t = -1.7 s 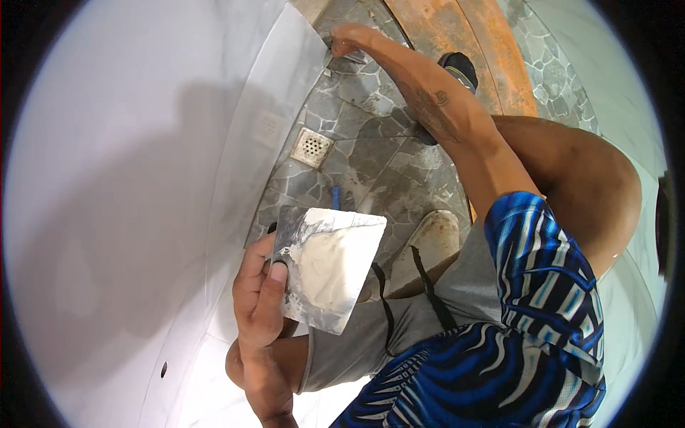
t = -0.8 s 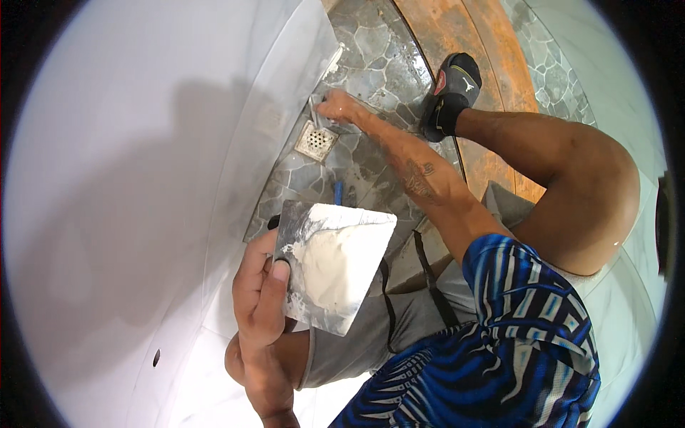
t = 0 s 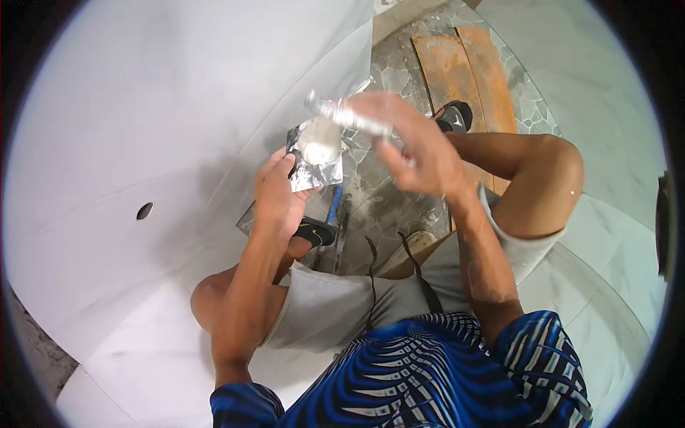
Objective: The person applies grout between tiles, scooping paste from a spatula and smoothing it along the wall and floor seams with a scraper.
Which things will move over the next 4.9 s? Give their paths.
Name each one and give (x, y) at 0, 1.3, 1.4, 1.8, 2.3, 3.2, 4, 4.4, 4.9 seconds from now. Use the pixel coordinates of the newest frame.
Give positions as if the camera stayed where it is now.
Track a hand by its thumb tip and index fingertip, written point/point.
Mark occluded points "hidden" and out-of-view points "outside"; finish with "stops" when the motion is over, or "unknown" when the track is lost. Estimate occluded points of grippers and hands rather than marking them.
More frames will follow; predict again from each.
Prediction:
wide metal spatula with grout: (317, 153) (313, 189) (313, 190) (314, 194) (318, 189) (302, 166) (300, 159) (304, 161) (305, 166)
pink-backed grout scraper: (348, 116) (369, 83) (365, 84) (357, 108) (361, 92) (367, 132) (464, 115) (439, 153) (470, 175)
left hand: (293, 154)/(306, 145) (281, 187)/(288, 169) (280, 188)/(285, 169) (281, 191)/(286, 172) (283, 187)/(290, 169) (275, 168)/(283, 156) (275, 162)/(286, 149) (277, 160)/(286, 144) (271, 164)/(281, 142)
right hand: (374, 148)/(350, 108) (373, 95)/(375, 91) (367, 98)/(368, 94) (357, 116)/(358, 114) (362, 91)/(364, 90) (374, 135)/(372, 133) (521, 106)/(494, 83) (488, 141)/(442, 130) (515, 174)/(463, 151)

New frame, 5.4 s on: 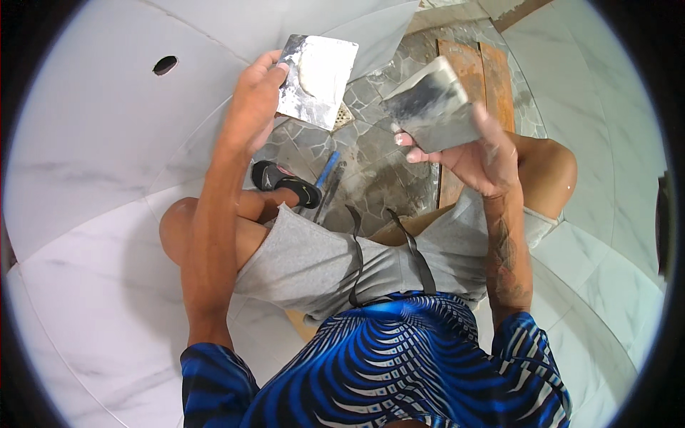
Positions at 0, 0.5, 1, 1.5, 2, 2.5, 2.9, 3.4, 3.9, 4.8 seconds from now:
wide metal spatula with grout: (316, 80) (316, 84) (290, 80) (306, 158) (311, 177) (324, 163) (324, 173) (307, 175) (235, 166) (193, 194)
pink-backed grout scraper: (432, 105) (368, 82) (386, 97) (358, 91) (346, 90) (349, 100) (342, 99) (333, 113) (304, 114) (303, 130)
left hand: (285, 65)/(299, 56) (294, 67)/(304, 58) (256, 62)/(274, 51) (268, 136)/(279, 118) (259, 167)/(273, 143) (269, 162)/(284, 131) (269, 176)/(279, 143) (255, 182)/(262, 148) (190, 153)/(203, 137) (157, 184)/(171, 167)
right hand: (479, 102)/(423, 86) (390, 117)/(374, 72) (405, 85)/(387, 96) (358, 90)/(357, 97) (341, 101)/(347, 92) (350, 96)/(348, 100) (340, 102)/(341, 105) (330, 114)/(330, 115) (310, 124)/(312, 121) (310, 129)/(306, 123)

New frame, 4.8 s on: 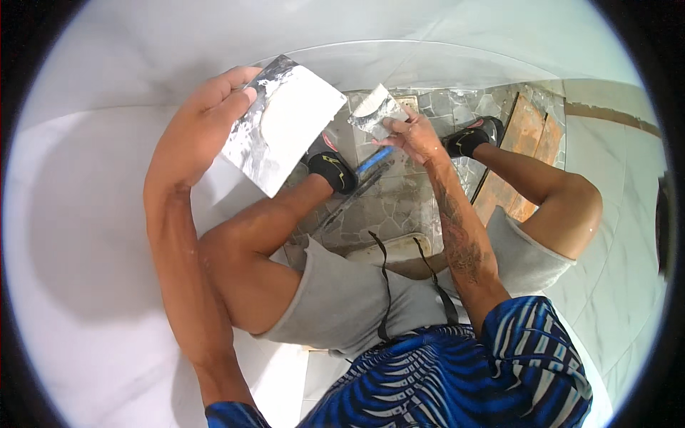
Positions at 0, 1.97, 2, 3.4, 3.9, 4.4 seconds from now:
wide metal spatula with grout: (280, 123) (198, 117) (197, 116) (183, 122) (179, 122) (191, 106)
pink-backed grout scraper: (378, 113) (355, 124) (360, 120) hidden hidden hidden
left hand: (247, 91)/(264, 81) (157, 95)/(182, 68) (148, 98)/(172, 70) (148, 95)/(171, 68) (146, 93)/(172, 70) (148, 84)/(172, 59)
right hand: (388, 117)/(382, 109) (364, 125)/(360, 126) (360, 123)/(355, 125) (335, 102)/(330, 102) (340, 109)/(333, 110) (357, 99)/(356, 96)

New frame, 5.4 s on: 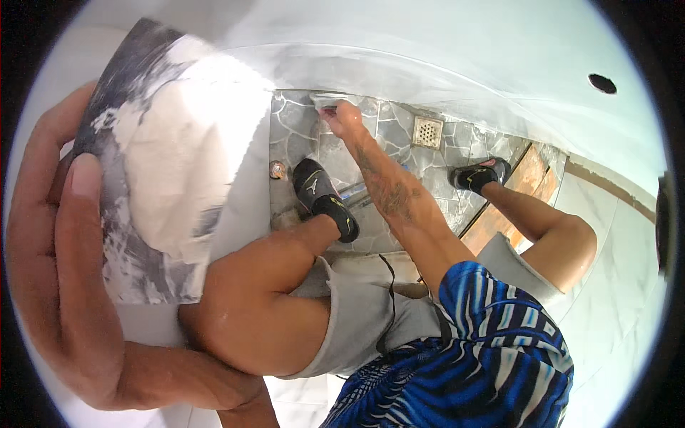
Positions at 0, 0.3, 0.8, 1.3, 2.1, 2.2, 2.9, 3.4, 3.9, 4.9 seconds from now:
wide metal spatula with grout: (171, 171) (180, 175) (270, 159) (329, 94) (272, 76) (265, 76) (109, 136) (132, 260) (314, 268) (325, 304)
pink-backed grout scraper: (327, 104) (335, 115) (352, 143) (476, 120) (434, 146) (414, 136) (309, 103) (275, 106) (298, 104) (283, 97)
left hand: (187, 128)/(206, 68) (156, 145)/(176, 85) (196, 112)/(221, 61) (306, 36)/(338, 34) (204, 30)/(249, 8) (189, 19)/outside unknown
right hand: (320, 113)/(332, 112) (320, 102)/(330, 102) (353, 142)/(348, 135) (509, 169)/(517, 127) (458, 163)/(447, 155) (439, 137)/(434, 148) (310, 107)/(302, 104) (297, 89)/(292, 90) (297, 110)/(292, 112) (287, 95)/(281, 98)

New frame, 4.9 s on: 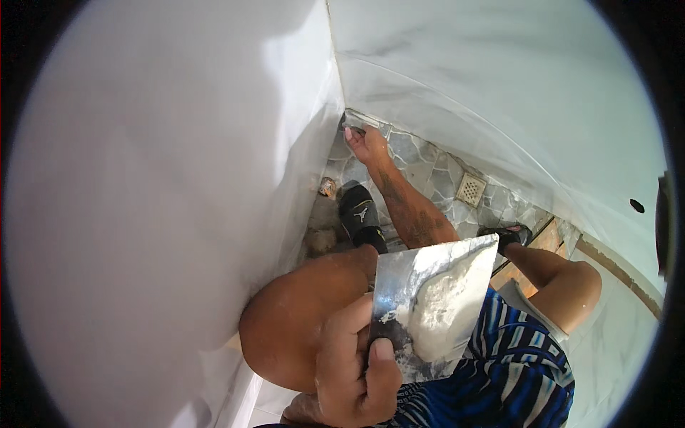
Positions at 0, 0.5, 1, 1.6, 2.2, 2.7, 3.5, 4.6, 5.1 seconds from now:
wide metal spatula with grout: (431, 308) (423, 285) (430, 215) (446, 226) (448, 237) (380, 207) (308, 245) (286, 288) (285, 271)
pink-backed grout scraper: (360, 122) (372, 150) (516, 178) (523, 247) (496, 266) (477, 184) (372, 129) (373, 126) (383, 132)
left hand: (369, 342)/(368, 285) (380, 304)/(370, 254) (400, 208)/(406, 187) (417, 218)/(430, 189) (423, 232)/(429, 201) (324, 241)/(311, 182) (269, 293)/(215, 241) (241, 295)/(186, 250) (255, 286)/(185, 251)
right hand: (364, 121)/(357, 122) (384, 157)/(376, 153) (510, 201)/(513, 176) (534, 272)/(525, 251) (518, 285)/(504, 267) (494, 199)/(481, 190) (374, 132)/(369, 131) (379, 131)/(373, 129) (385, 132)/(378, 130)

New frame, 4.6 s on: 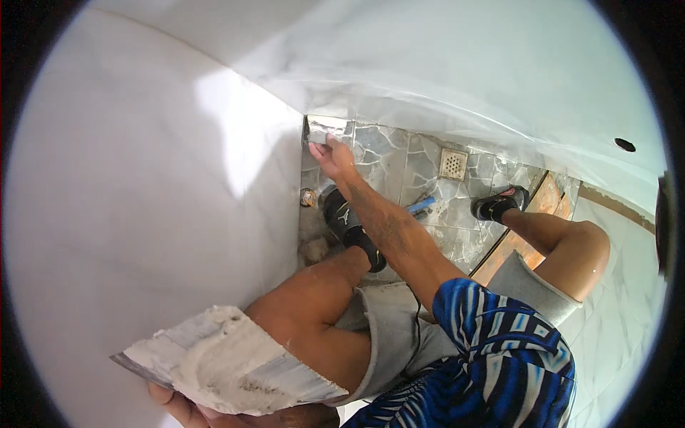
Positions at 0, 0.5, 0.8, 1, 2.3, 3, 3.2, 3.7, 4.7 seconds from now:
wide metal spatula with grout: (225, 364) (216, 349) (223, 357) (219, 379) (218, 386) (221, 264) (246, 241) (386, 279) (380, 328)
pink-backed grout scraper: (324, 129) (336, 133) (333, 113) (325, 135) (342, 147) (429, 155) (519, 161) (489, 381) (518, 316)
left hand: (172, 386)/(132, 343) (175, 382)/(130, 345) (174, 379)/(133, 338) (160, 396)/(132, 358) (173, 395)/(132, 365) (164, 319)/(147, 249) (175, 277)/(173, 207) (337, 334)/(353, 268) (333, 348)/(363, 282)
right hand: (331, 133)/(326, 132) (337, 132)/(330, 132) (339, 117)/(345, 118) (320, 138)/(316, 139) (352, 150)/(348, 147) (448, 174)/(429, 155) (528, 218)/(517, 162) (502, 339)/(517, 413) (541, 288)/(551, 340)

